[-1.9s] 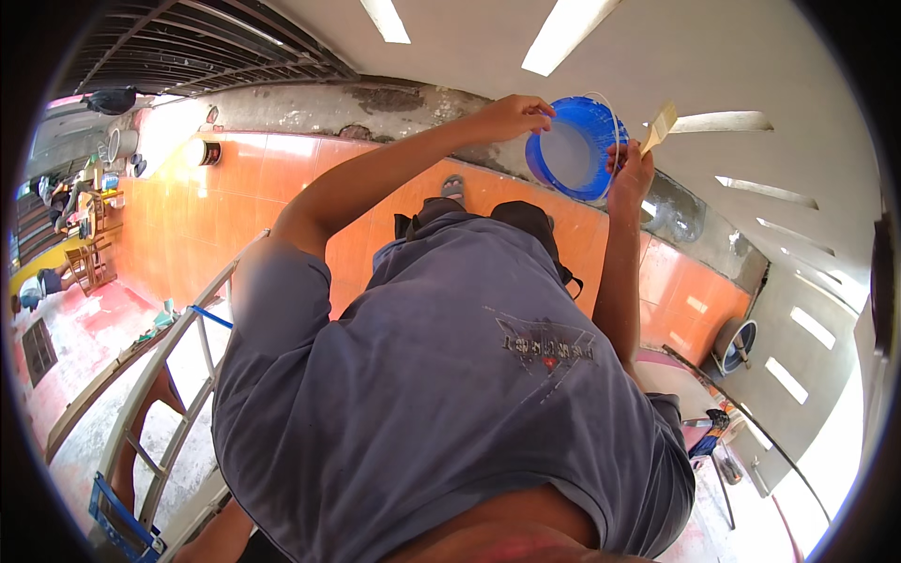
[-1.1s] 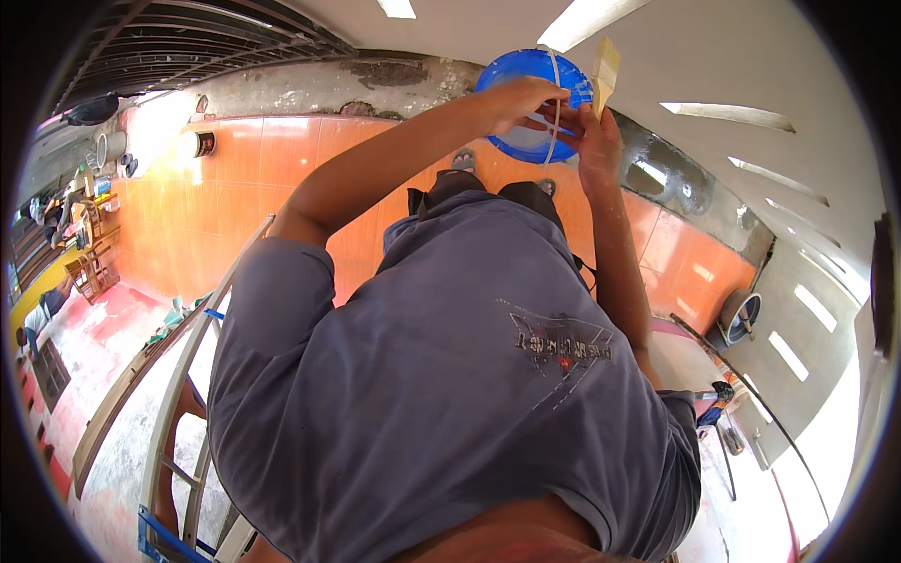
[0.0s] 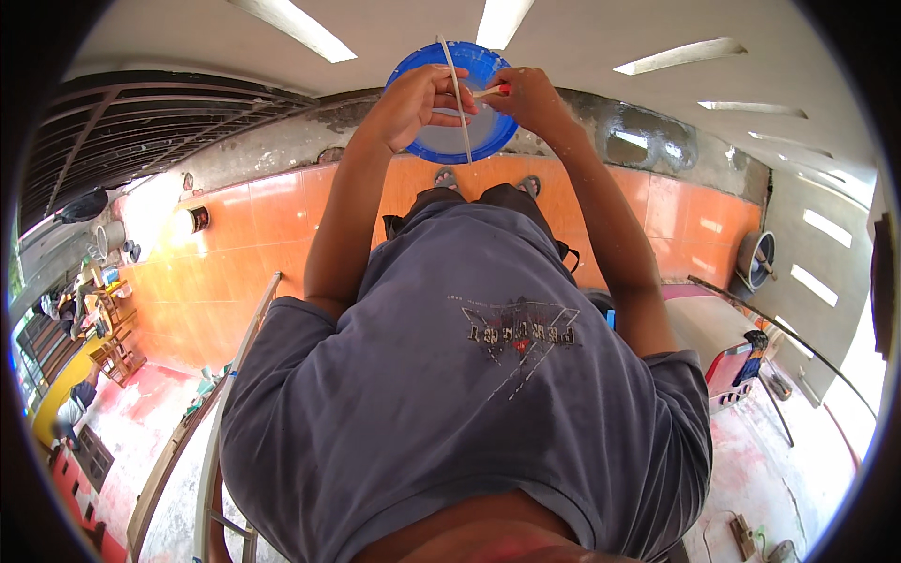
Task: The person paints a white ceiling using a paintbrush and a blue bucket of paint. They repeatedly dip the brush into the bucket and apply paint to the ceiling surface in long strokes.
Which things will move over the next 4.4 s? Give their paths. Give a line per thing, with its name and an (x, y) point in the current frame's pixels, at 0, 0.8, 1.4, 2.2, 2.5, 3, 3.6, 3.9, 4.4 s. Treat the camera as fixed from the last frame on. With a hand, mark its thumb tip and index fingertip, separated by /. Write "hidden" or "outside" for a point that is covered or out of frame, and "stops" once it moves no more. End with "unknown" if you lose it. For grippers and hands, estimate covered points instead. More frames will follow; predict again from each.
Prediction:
blue paint bucket: (453, 103) (451, 108) (442, 108) (479, 101) (496, 101) (479, 94) (433, 98) (431, 103) (439, 111)
wooden paintbrush with red tip: (481, 93) (484, 93) (486, 93) (545, 99) (530, 98) (511, 53) outside outside outside
left hand: (446, 65)/(467, 77) (435, 56)/(463, 64) (429, 69)/(449, 72) (466, 73)/(474, 80) (468, 83)/(471, 90) (445, 81)/(451, 90) (400, 93)/(408, 98) (404, 102)/(411, 108) (420, 108)/(422, 116)
right hand: (489, 98)/(495, 90) (460, 96)/(466, 92) (490, 82)/(498, 86) (585, 108)/(572, 116) (568, 105)/(555, 110) (540, 73)/(528, 74) (522, 11)/(513, 8) outside outside

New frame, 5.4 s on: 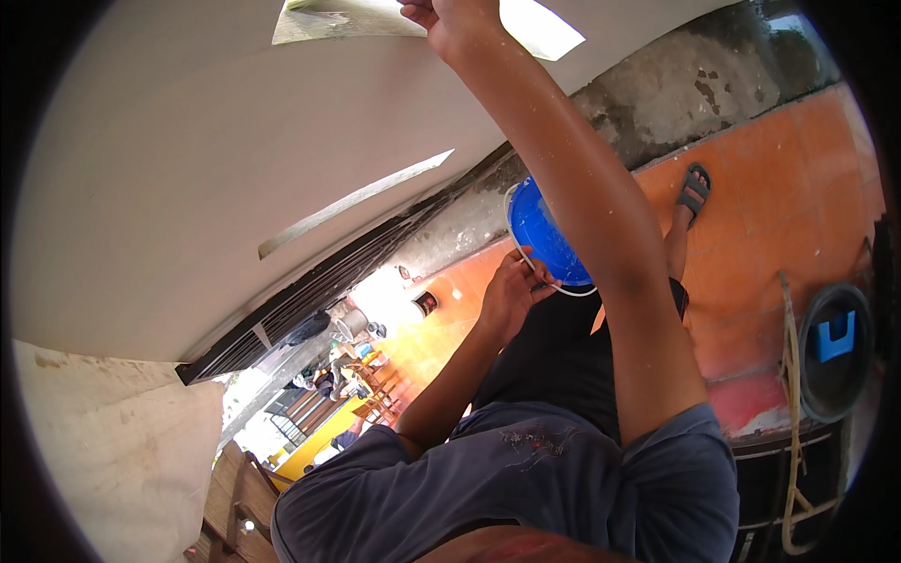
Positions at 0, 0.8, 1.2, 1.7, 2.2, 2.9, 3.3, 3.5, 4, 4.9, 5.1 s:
blue paint bucket: (545, 234) (553, 232) (562, 227) (562, 226) (566, 223) (572, 224) (573, 221) (574, 220) (568, 228) (577, 227) (576, 226)
wooden paintbrush with red tip: hidden (410, 3) (456, 13) (459, 28) (427, 9) (456, 12) (498, 29) (532, 31) outside outside (482, 20)
left hand: (519, 260)/(532, 251) (525, 261)/(540, 255) (527, 262)/(540, 253) (528, 260)/(540, 252) (531, 257)/(544, 249) (536, 256)/(549, 248) stops
right hand: outside outside outside/(493, 3) outside/(496, 12) outside/(445, 11) outside/(472, 7) outside/(517, 11) (543, 3)/(547, 14) outside outside outside/(508, 8)

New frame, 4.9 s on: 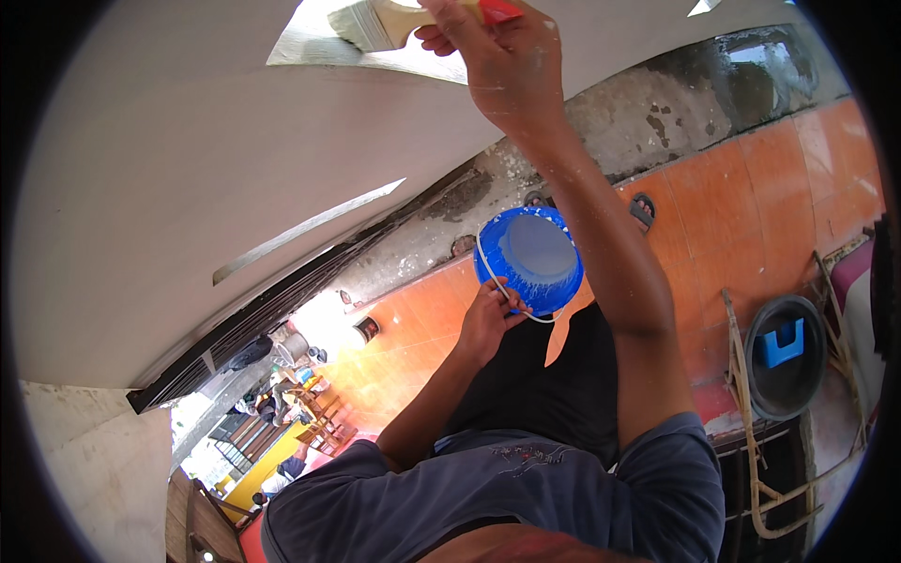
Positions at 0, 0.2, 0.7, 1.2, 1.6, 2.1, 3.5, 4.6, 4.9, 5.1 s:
wooden paintbrush with red tip: (405, 21) (461, 56) (461, 52) (534, 82) (453, 40) (482, 73) (504, 68) (537, 91) (507, 87) (516, 89)
right hand: (454, 5)/(443, 19) (505, 35)/(488, 46) (481, 41)/(474, 44) (543, 64)/(538, 73) (514, 31)/(489, 35) (504, 60)/(495, 67) (497, 63)/(504, 68) (546, 78)/(545, 89) (529, 69)/(519, 77) (545, 72)/(533, 80)

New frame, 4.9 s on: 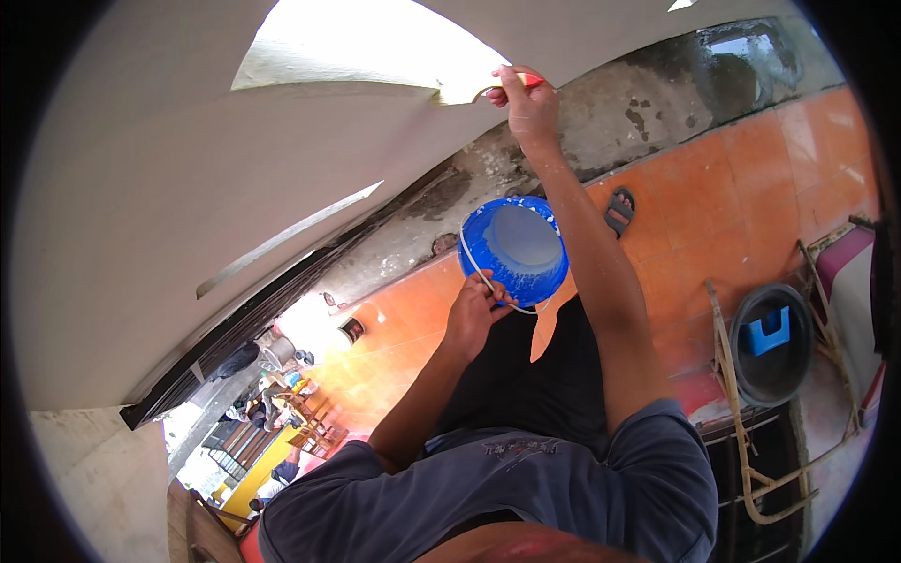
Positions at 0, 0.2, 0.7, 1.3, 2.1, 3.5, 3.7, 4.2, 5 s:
blue paint bucket: (514, 251) (515, 250) (512, 261) (542, 344) (393, 499) (470, 494) (495, 496) (567, 469) (654, 429)
wooden paintbrush with red tip: (481, 89) (492, 90) (599, 129) (742, 171) hidden hidden hidden hidden (641, 253)
left hand: (480, 285)/(491, 275) (481, 283)/(494, 276) (479, 288)/(493, 276) (463, 337)/(503, 311) (330, 515)/(354, 470) (398, 507)/(453, 471) (422, 508)/(480, 476) (513, 479)/(569, 439) (602, 447)/(634, 377)
right hand: (503, 70)/(493, 78) (520, 72)/(508, 80) (629, 129)/(616, 133) (804, 184)/(774, 171) (448, 370)/(433, 355) (535, 363)/(537, 350) (559, 334)/(565, 324) (604, 289)/(610, 273) (644, 256)/(663, 238)

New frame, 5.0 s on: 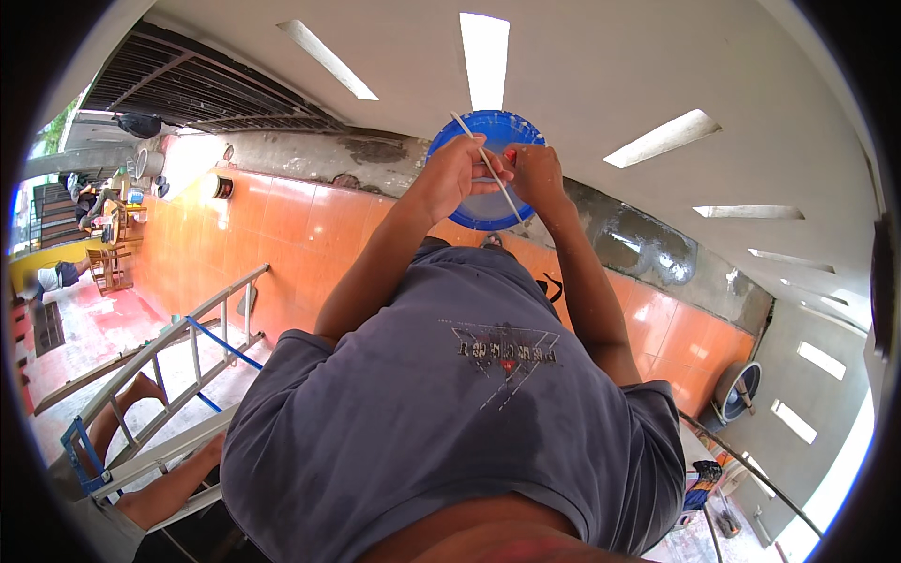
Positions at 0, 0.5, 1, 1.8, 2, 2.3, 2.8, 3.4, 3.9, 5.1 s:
blue paint bucket: (486, 170) (478, 166) (483, 158) (455, 147) (444, 145) (426, 147) (408, 167) (408, 169) (411, 177) (409, 180)
wooden paintbrush with red tip: (500, 162) (509, 152) (504, 148) (501, 168) (498, 167) (492, 118) (483, 51) (478, 26) (482, 63) (488, 89)
left hand: (479, 136)/(490, 142) (481, 127)/(493, 137) (477, 126)/(486, 134) (435, 133)/(447, 126) (427, 132)/(435, 128) (399, 142)/(406, 138) (380, 166)/(385, 166) (384, 171)/(389, 175) (381, 185)/(387, 180) (383, 194)/(390, 188)
right hand: (501, 161)/(512, 165) (505, 152)/(511, 156) (498, 146)/(508, 155) (537, 180)/(519, 178) (526, 188)/(508, 180) (506, 136)/(499, 134) (504, 65)/(494, 61) (498, 42)/(492, 40) (500, 76)/(493, 74) (504, 94)/(499, 93)

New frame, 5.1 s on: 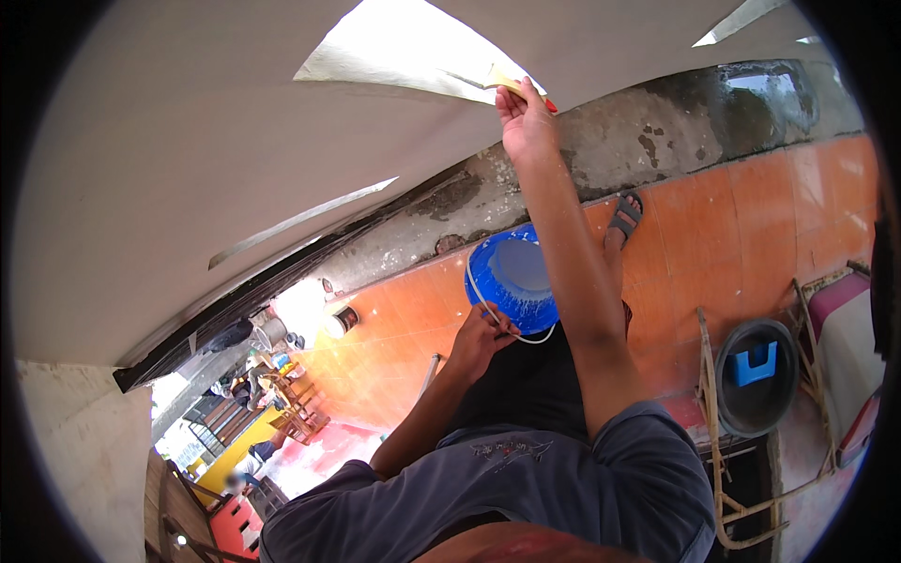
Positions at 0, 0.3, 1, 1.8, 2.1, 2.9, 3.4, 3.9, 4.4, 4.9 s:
blue paint bucket: (511, 280) (515, 283) (519, 285) (526, 282) (528, 281) (529, 274) stops
wooden paintbrush with red tip: (496, 84) (472, 79) (493, 88) (492, 88) (526, 101) (532, 113) (529, 115) (521, 106) (536, 105) (516, 97)
right hand: (523, 73)/(513, 77) (502, 70)/(496, 75) (516, 77)/(511, 82) (519, 82)/(514, 83) (543, 94)/(538, 96) (546, 105)/(544, 109) (546, 107)/(543, 112) (521, 103)/(528, 102) (541, 100)/(542, 103) (530, 94)/(529, 96)

